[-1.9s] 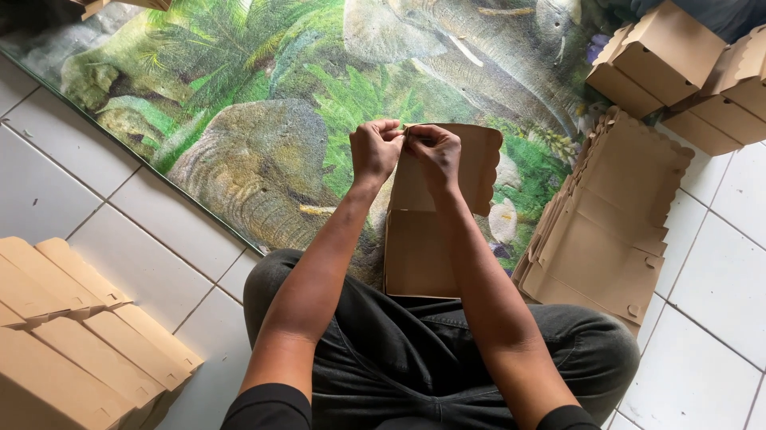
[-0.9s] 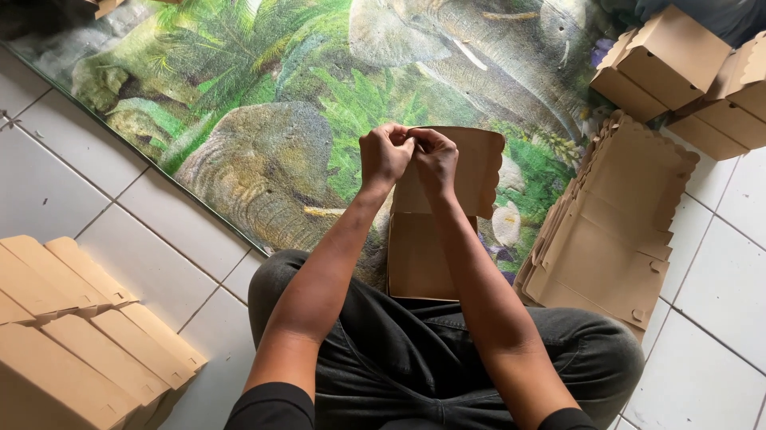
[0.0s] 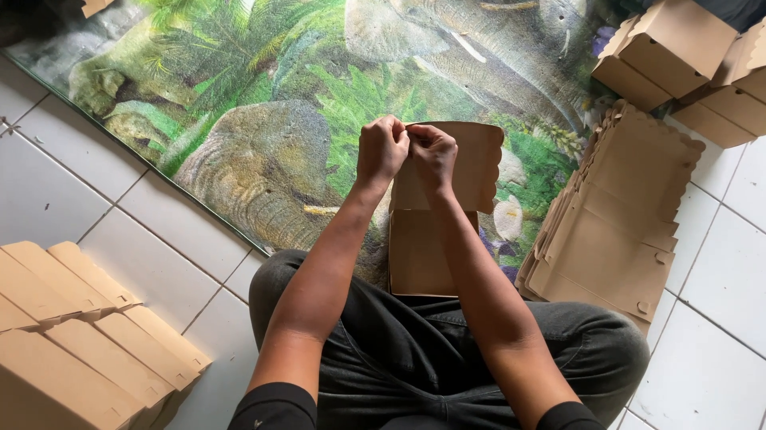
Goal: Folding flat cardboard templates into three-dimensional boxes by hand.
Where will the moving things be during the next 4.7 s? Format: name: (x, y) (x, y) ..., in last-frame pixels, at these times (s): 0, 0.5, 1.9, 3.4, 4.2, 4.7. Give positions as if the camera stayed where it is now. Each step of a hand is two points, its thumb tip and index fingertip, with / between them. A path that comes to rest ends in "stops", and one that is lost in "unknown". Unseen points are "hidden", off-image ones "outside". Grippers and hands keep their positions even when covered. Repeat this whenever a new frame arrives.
left hand: (402, 132)/(400, 135) (399, 132)/(397, 138) (397, 133)/(403, 131) (398, 160)/(385, 169) (400, 155)/(367, 161) (405, 214)/(379, 215)
right hand: (406, 134)/(405, 128) (405, 139)/(407, 133) (497, 148)/(499, 123) (509, 227)/(493, 196) (474, 193)/(482, 185) (464, 220)/(466, 230)

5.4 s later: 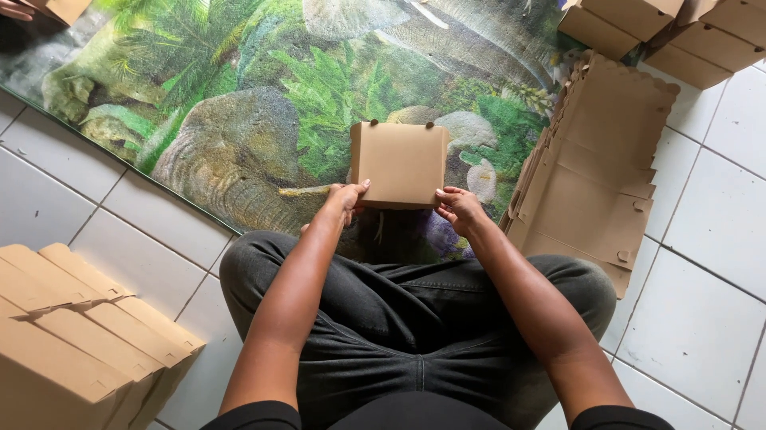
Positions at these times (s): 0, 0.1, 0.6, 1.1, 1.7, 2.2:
brown cardboard box with scalloped lid: (400, 165) (399, 164) (402, 163) (406, 160) (409, 158) (184, 236)
left hand: (371, 179)/(353, 185) (369, 179)/(350, 185) (368, 175)/(351, 145) (383, 146)/(374, 133) (380, 141)/(381, 142) (47, 290)/(63, 233)
right hand: (435, 186)/(444, 187) (433, 187)/(444, 187) (433, 185)/(450, 147) (433, 153)/(445, 135) (447, 146)/(437, 143) (281, 198)/(260, 163)

